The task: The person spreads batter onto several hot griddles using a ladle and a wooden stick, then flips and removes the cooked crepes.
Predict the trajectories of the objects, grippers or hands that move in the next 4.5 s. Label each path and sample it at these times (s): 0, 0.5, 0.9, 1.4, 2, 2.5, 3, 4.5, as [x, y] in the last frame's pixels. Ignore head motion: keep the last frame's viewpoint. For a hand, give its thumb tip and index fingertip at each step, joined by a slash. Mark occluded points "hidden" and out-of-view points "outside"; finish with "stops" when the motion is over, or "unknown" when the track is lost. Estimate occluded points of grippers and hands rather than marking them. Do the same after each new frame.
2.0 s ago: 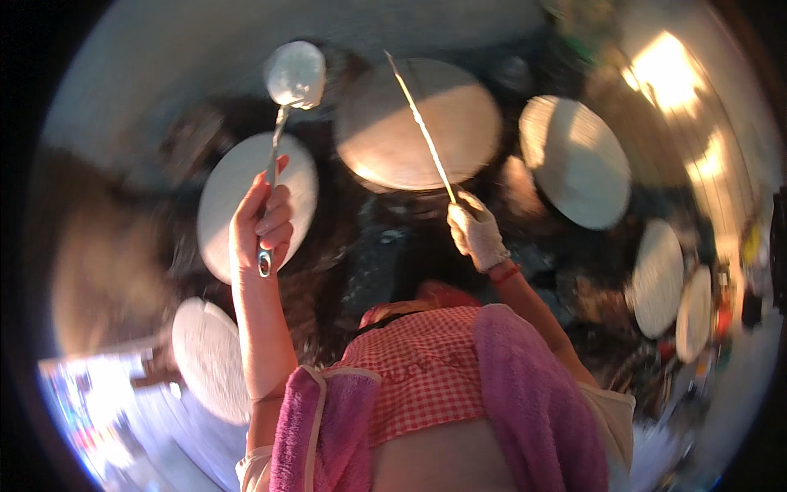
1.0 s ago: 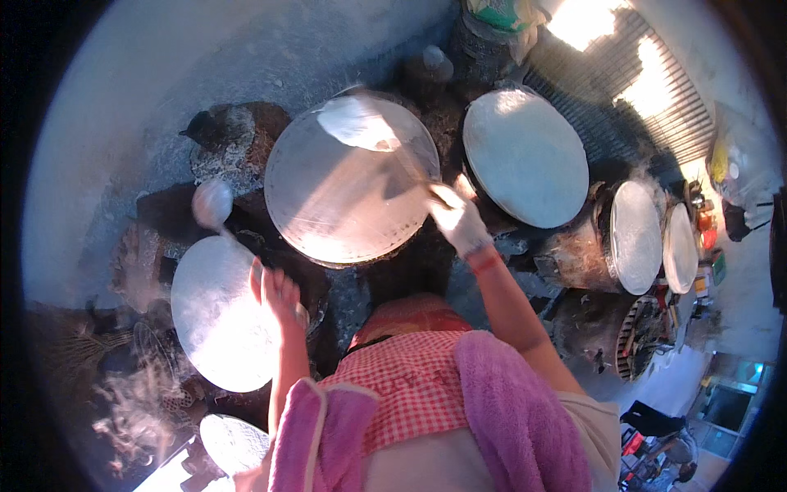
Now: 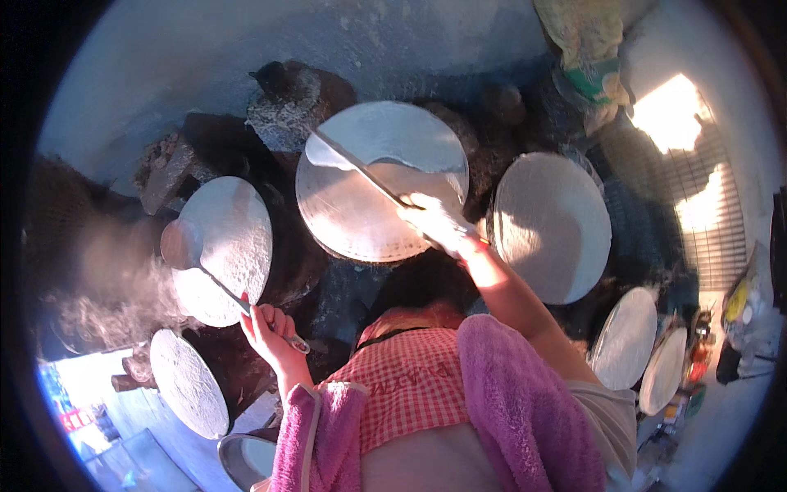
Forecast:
metal ladle: [211, 278] [190, 298] [197, 260] [294, 249] [340, 278] [214, 333] [251, 321] [300, 277]
flat wooden spreading stick: [369, 176] [437, 153] [437, 152] [376, 180] [453, 237] [403, 256] [414, 253] [415, 246]
left hand: [254, 306]/[245, 291] [236, 331]/[227, 315] [235, 300]/[228, 283] [311, 314]/[292, 286] [337, 329]/[330, 297] [231, 365]/[235, 345] [268, 360]/[273, 337] [305, 311]/[314, 296]
right hand: [413, 212]/[411, 204] [457, 170]/[451, 166] [463, 170]/[453, 162] [448, 198]/[435, 190] [421, 285]/[424, 279] [419, 304]/[415, 309] [454, 280]/[457, 289] [456, 295]/[453, 278]

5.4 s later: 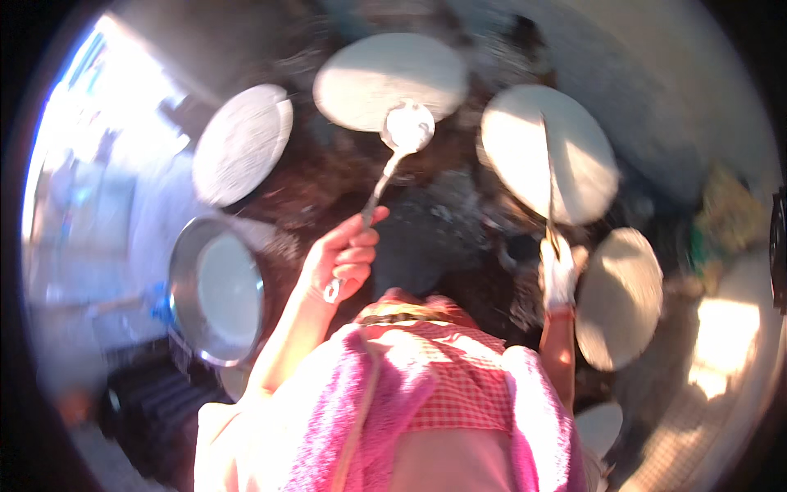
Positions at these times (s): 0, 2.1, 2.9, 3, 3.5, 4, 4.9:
metal ladle: [386, 176] [190, 315] [187, 302] [188, 292] [300, 230] [596, 304] [568, 285]
flat wooden spreading stick: [548, 184] [195, 351] [193, 338] [193, 328] [240, 252] [569, 458] [553, 455]
left hand: [353, 218]/[383, 211] [186, 355]/[185, 340] [184, 344]/[186, 327] [187, 331]/[192, 317] [282, 270]/[296, 270] [498, 332]/[526, 321] [549, 268]/[553, 273]
right hand: [543, 244]/[543, 234] [320, 206]/[317, 210] [336, 225]/[337, 225] [345, 236]/[347, 236] [292, 317]/[286, 290] [524, 458]/[527, 449] [523, 450]/[522, 448]

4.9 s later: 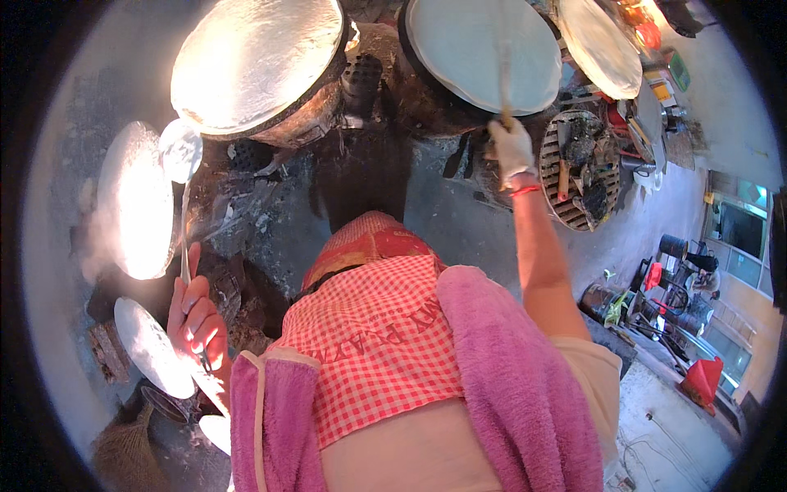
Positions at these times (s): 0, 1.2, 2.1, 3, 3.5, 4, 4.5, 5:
metal ladle: [184, 221] [188, 296] [175, 175] [221, 165] [291, 107] [301, 300] [394, 437] [394, 406]
flat wooden spreading stick: [504, 74] [223, 377] [171, 254] [235, 248] [288, 209] [367, 357] [371, 457] [370, 430]
large round cooked crepe: [483, 52] [483, 52] [483, 52] outside [593, 47] [621, 57] hidden hidden
left hand: [165, 286]/[181, 247] [210, 379]/[202, 353] [149, 244]/[162, 220] [192, 232]/[210, 212] [274, 162]/[303, 135] [339, 375]/[335, 350] [406, 437]/[399, 428] [404, 402]/[406, 399]
right hand: [491, 121]/[493, 118] [413, 124]/[406, 125] [466, 107]/[477, 87] outside [629, 92]/[626, 98] [531, 78]/[527, 73] [383, 443]/[374, 439] [372, 429]/[368, 420]

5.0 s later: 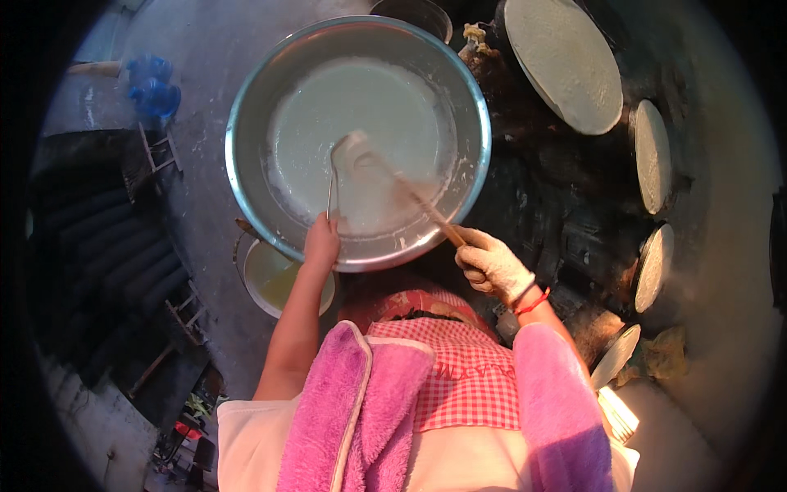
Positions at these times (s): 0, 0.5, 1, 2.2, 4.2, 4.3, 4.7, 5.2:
metal ladle: [332, 187] [388, 203] outside [342, 212] [548, 442] [548, 443] [564, 431] [606, 407]
flat wooden spreading stick: [418, 203] [447, 231] [540, 291] [583, 137] [510, 448] stops
left hand: [336, 216]/[328, 213] [397, 230]/[398, 235] [286, 476]/[417, 435] [307, 256]/[345, 245] [552, 435]/[548, 434] [552, 435]/[549, 434] [565, 422]/[563, 420] [597, 400]/[596, 399]
right hand: [461, 255]/[446, 233] [478, 282]/[476, 258] [527, 346]/[523, 290] [564, 188]/[568, 177] [503, 434]/[498, 433] [503, 434]/[499, 433] [514, 438]/[509, 436] [510, 446]/[504, 441]

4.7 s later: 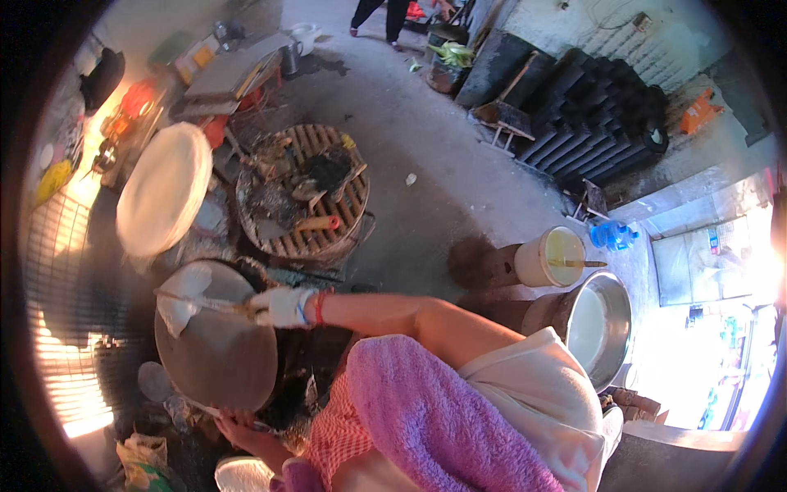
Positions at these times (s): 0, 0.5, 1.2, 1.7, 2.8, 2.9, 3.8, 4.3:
metal ladle: [191, 403] outside outside outside outside [257, 485] [277, 400] outside
flat wooden spreading stick: [209, 303] [218, 295] [219, 307] [206, 313] [201, 291] [197, 336] [278, 295] [261, 414]
left hand: [216, 416]/[219, 412] [269, 485]/[256, 482] outside outside outside [291, 479]/[283, 478] [333, 428]/[305, 427] outside
right hand: [259, 322]/[251, 312] [256, 310]/[254, 300] [234, 307]/[232, 302] [221, 308]/[219, 306] [216, 277]/[207, 280] [216, 291]/[206, 296] [347, 307]/[338, 297] [284, 417]/[292, 418]

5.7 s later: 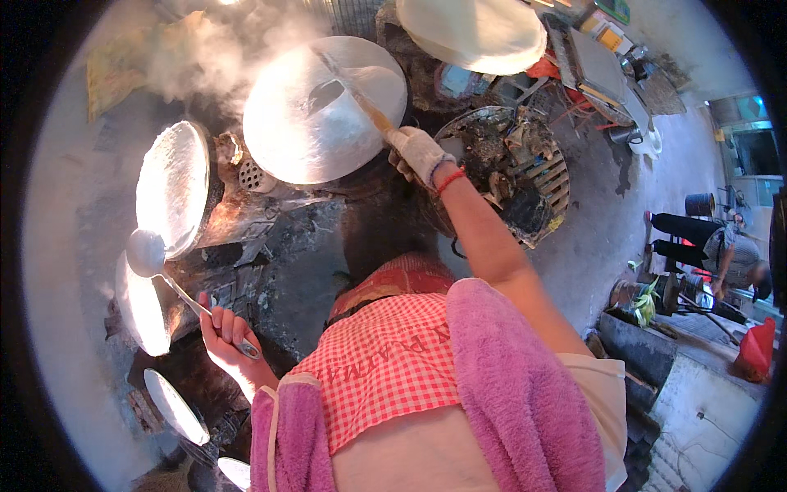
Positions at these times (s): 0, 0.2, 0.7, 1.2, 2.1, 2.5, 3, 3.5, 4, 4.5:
metal ladle: [181, 293] [170, 296] [231, 187] [255, 186] [200, 363] [241, 423] [220, 420] [284, 479] outside outside
flat wooden spreading stick: [363, 102] [420, 101] [340, 130] [313, 163] [243, 226] [195, 215] [198, 212] [201, 339] [219, 450] [218, 457]
left hand: [200, 314]/[201, 294] [200, 312]/[197, 296] [237, 219]/[244, 217] [261, 195]/[271, 187] [213, 402]/[214, 376] [262, 449]/[255, 431] [247, 452]/[237, 432] [308, 490]/[291, 479] outside outside
right hand: [389, 138]/[390, 143] [416, 159]/[416, 147] [359, 167]/[361, 159] [347, 193]/[345, 185] [311, 251]/[302, 235] [230, 222]/[217, 210] [215, 231]/[212, 219] [242, 343]/[242, 340] [242, 448]/[239, 445] [224, 453]/[217, 446]

